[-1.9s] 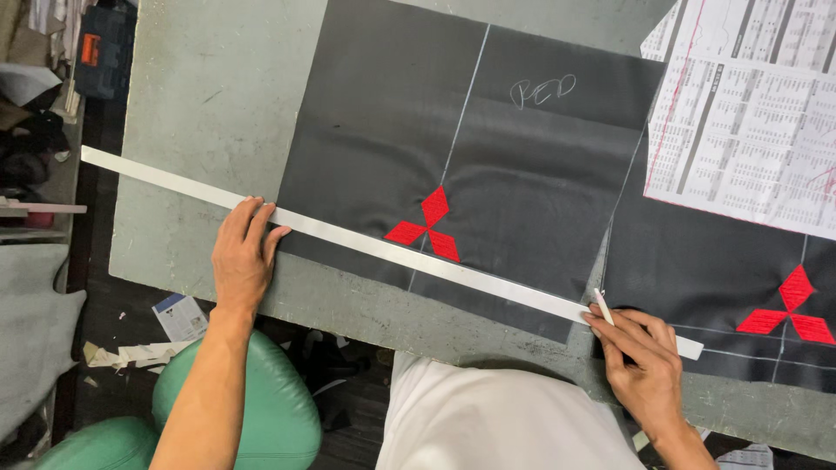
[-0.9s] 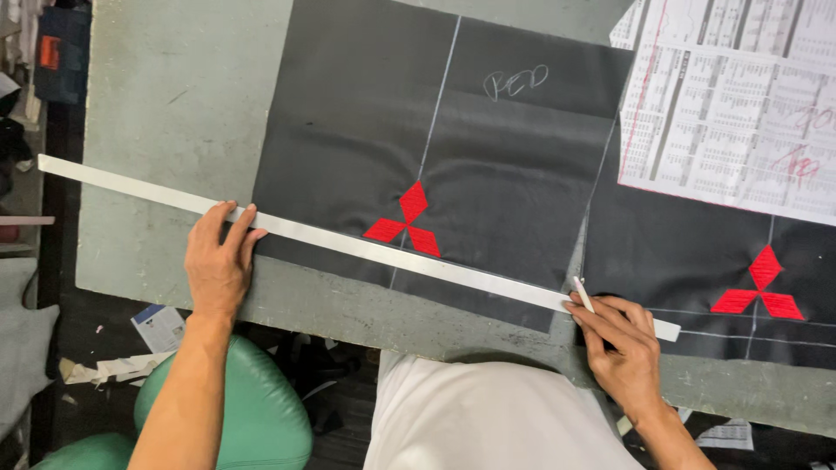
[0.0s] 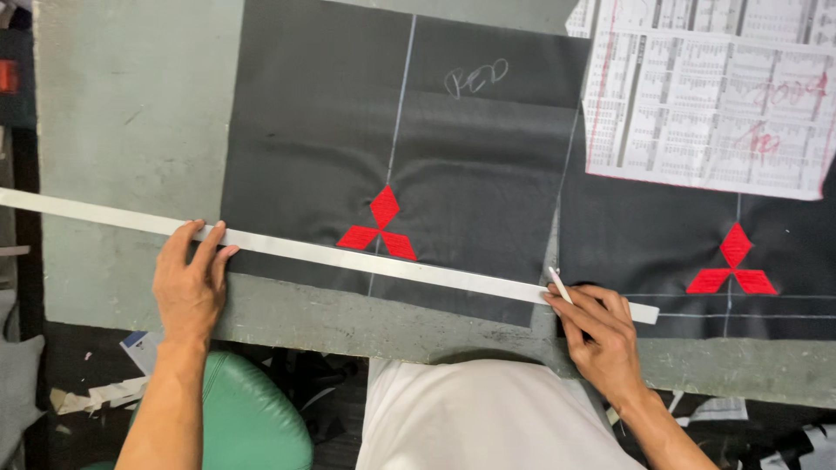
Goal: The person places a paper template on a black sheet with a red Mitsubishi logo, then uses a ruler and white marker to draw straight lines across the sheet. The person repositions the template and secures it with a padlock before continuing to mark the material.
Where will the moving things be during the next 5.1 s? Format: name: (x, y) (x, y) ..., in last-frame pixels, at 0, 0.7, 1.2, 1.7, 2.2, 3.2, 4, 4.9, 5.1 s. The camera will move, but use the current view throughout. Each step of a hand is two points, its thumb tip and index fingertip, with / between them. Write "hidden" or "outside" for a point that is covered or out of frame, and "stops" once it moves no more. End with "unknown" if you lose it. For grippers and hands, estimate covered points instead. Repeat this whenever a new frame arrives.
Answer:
long white ruler: (320, 255) (334, 258) (334, 255) (340, 259) (340, 256) (332, 252) (333, 252) (337, 250) (326, 248)
white marker pencil: (560, 286) (559, 288) (561, 289) (562, 288) (559, 288) (558, 287) (560, 278) (545, 258) (428, 264)
left hand: (233, 248)/(219, 226) (232, 247)/(213, 224) (233, 244)/(215, 222) (233, 247)/(220, 224) (230, 243)/(219, 223) (228, 241)/(217, 222) (231, 243)/(221, 224) (314, 242)/(221, 218) (314, 249)/(204, 221)
right hand: (559, 312)/(549, 294) (559, 316)/(549, 298) (560, 316)/(548, 298) (558, 316)/(549, 296) (556, 314)/(548, 296) (555, 311)/(546, 293) (552, 306)/(545, 288) (547, 295)/(537, 264) (460, 294)/(448, 264)

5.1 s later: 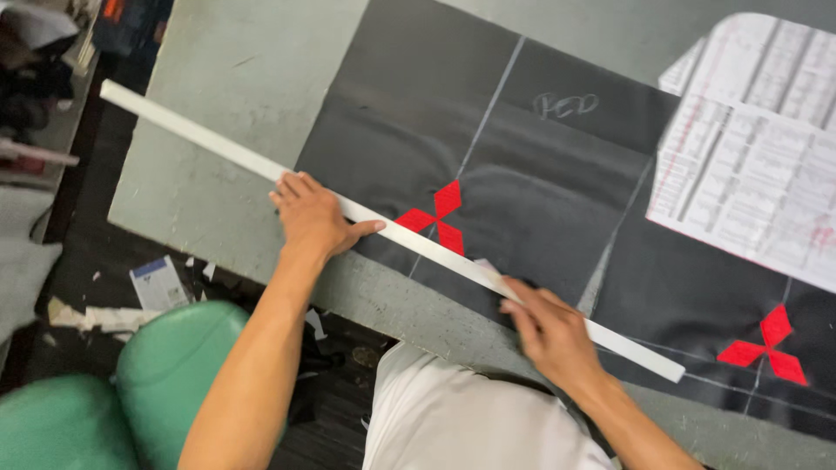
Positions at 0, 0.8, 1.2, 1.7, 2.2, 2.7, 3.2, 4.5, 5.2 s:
long white ruler: (392, 231) (366, 230) (366, 232) (403, 264) (350, 228) (395, 243) (419, 258) (714, 327) (760, 343)
white marker pencil: (491, 272) (487, 306) (531, 341) (313, 238) (496, 321) (518, 335) (626, 373) outside outside
left hand: (382, 229)/(297, 170) (382, 239)/(311, 155) (380, 242)/(316, 151) (370, 230)/(315, 155) (375, 244)/(322, 147) (539, 320)/(578, 216) (545, 323)/(582, 235) (645, 336)/(670, 303) (699, 338)/(714, 308)
right hand: (513, 308)/(511, 277) (511, 337)/(497, 309) (560, 373)/(550, 346) (327, 267)/(323, 254) (512, 354)/(500, 324) (533, 364)/(523, 335) (636, 404)/(626, 370) outside outside

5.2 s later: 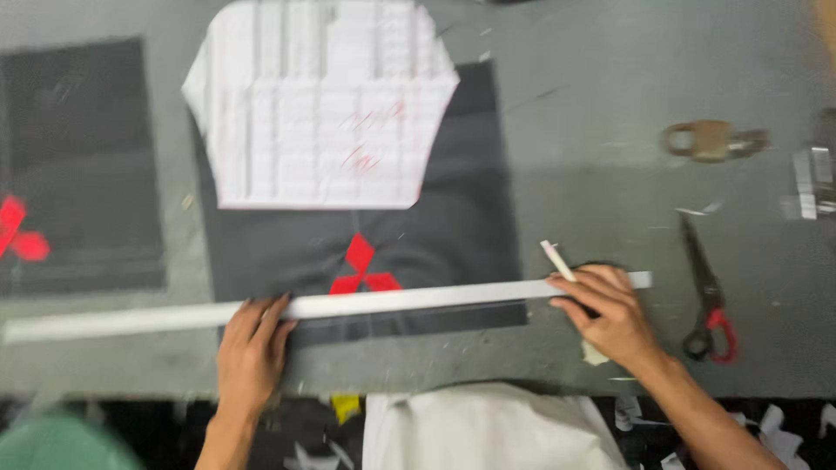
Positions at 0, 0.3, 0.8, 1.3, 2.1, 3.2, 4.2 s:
long white ruler: (329, 305) (359, 307) (352, 312) (351, 313) (348, 316) (351, 313) (338, 319)
white marker pencil: (558, 261) (548, 264) (545, 270) (547, 270) (547, 275) stops
left hand: (291, 322)/(282, 297) (282, 328)/(274, 306) (276, 328)/(272, 308) (277, 329)/(272, 309) (274, 332)/(270, 312) (233, 341)/(229, 317) (215, 358)/(205, 336)
right hand: (554, 308)/(552, 283) (542, 305)/(540, 287) (541, 309)/(538, 293) (541, 308)/(539, 292) (540, 309)/(536, 296) stops

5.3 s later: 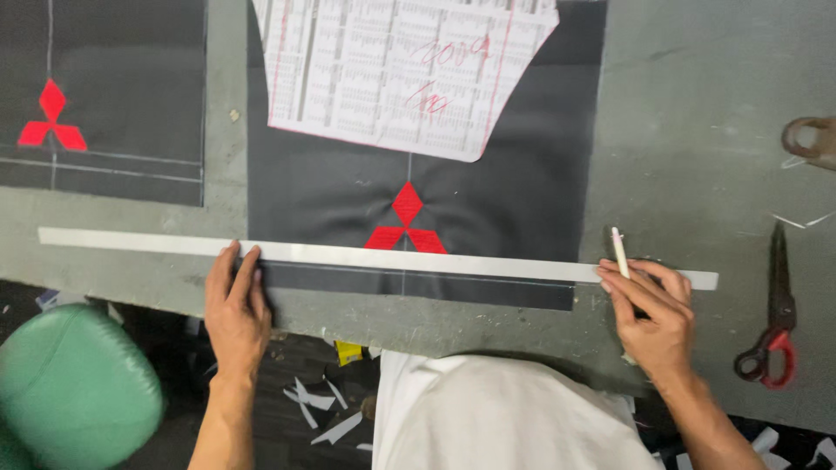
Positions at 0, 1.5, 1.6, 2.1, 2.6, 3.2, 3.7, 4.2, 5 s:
long white ruler: (379, 258) (388, 263) (376, 263) (377, 267) (388, 270) (391, 272) (409, 282) (406, 284) (380, 282)
white marker pencil: (620, 253) (628, 259) (631, 261) (504, 305) (378, 283) (589, 309) (412, 294) (272, 314) (524, 241)
left hand: (255, 277)/(254, 250) (361, 261)/(339, 268) (383, 260)/(353, 268) (393, 264)/(355, 265) (390, 265)/(356, 262) (394, 265)/(364, 258) (397, 275)/(365, 247) (400, 273)/(371, 246) (385, 278)/(378, 274)
right hand: (604, 286)/(601, 272) (611, 295)/(608, 278) (616, 297)/(613, 278) (535, 333)/(522, 300) (413, 312)/(393, 284) (617, 345)/(605, 313) (438, 327)/(423, 300) (308, 350)/(284, 323) (529, 276)/(533, 272)

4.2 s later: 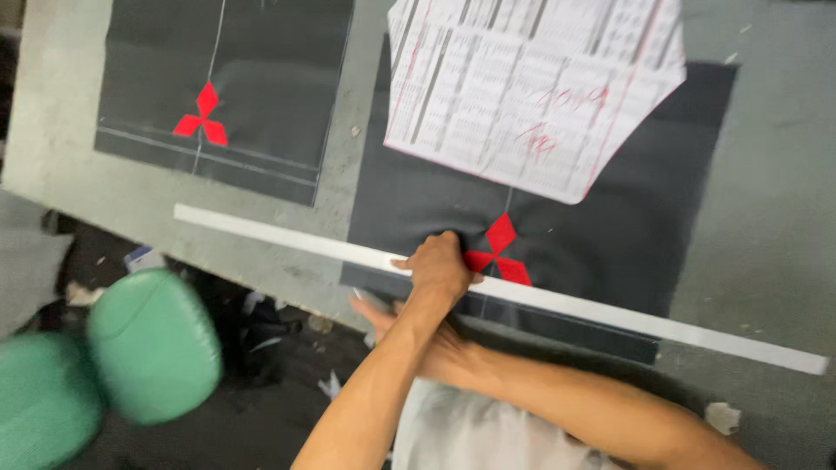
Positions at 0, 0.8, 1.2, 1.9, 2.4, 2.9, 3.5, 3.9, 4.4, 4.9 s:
long white ruler: (494, 287) (560, 293) (743, 119) outside (824, 208) stops
white marker pencil: (359, 296) (637, 267) (787, 288) outside (828, 245) (639, 179) (634, 177) stops
printed paper template: (526, 78) (526, 78) (526, 78) (528, 77) (519, 128) (521, 125) (513, 130) stops
left hand: (479, 281)/(453, 252) (462, 284)/(457, 279) (492, 229)/(481, 205) (551, 206)/(540, 158) (522, 256)/(525, 214) (523, 250)/(524, 210) (462, 249)/(472, 211) (471, 241)/(468, 208) (466, 236)/(475, 203) (503, 205)/(501, 170)
right hand: (386, 336)/(368, 307) (622, 298)/(626, 294) (728, 318)/(736, 308) (790, 313)/(821, 305) (731, 275)/(769, 253) (581, 241)/(610, 187) (579, 252)/(604, 189) stops

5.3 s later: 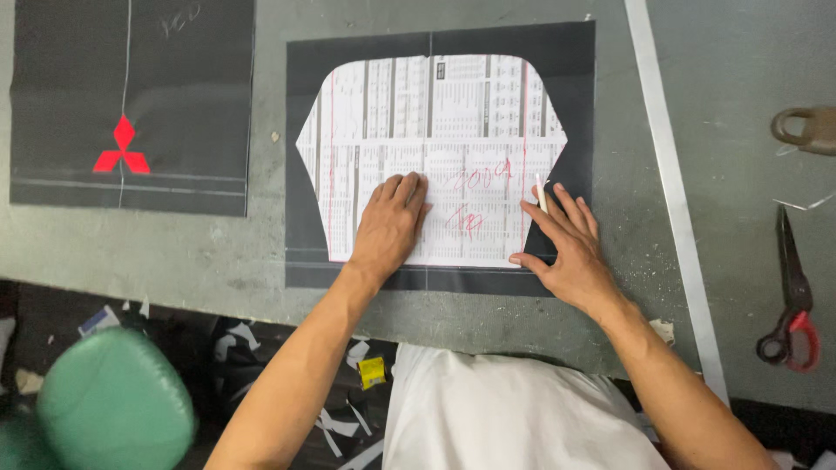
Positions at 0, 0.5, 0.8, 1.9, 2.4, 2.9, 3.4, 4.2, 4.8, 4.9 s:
white marker pencil: (541, 193) (517, 228) (514, 241) (545, 173) (545, 259) (635, 236) (627, 251) stops
left hand: (428, 207)/(421, 179) (420, 211)/(426, 190) (404, 202)/(427, 193) (392, 189)/(431, 189) (423, 218)/(432, 193) (428, 251)/(431, 192) (433, 267)/(432, 186) stops
right hand: (513, 263)/(522, 204) (501, 285)/(504, 236) (510, 286)/(505, 253) (543, 202)/(548, 194) (544, 286)/(546, 274) (569, 268)/(594, 243) (505, 266)/(546, 223) (505, 267)/(543, 224) (516, 266)/(543, 225) (525, 265)/(544, 227)

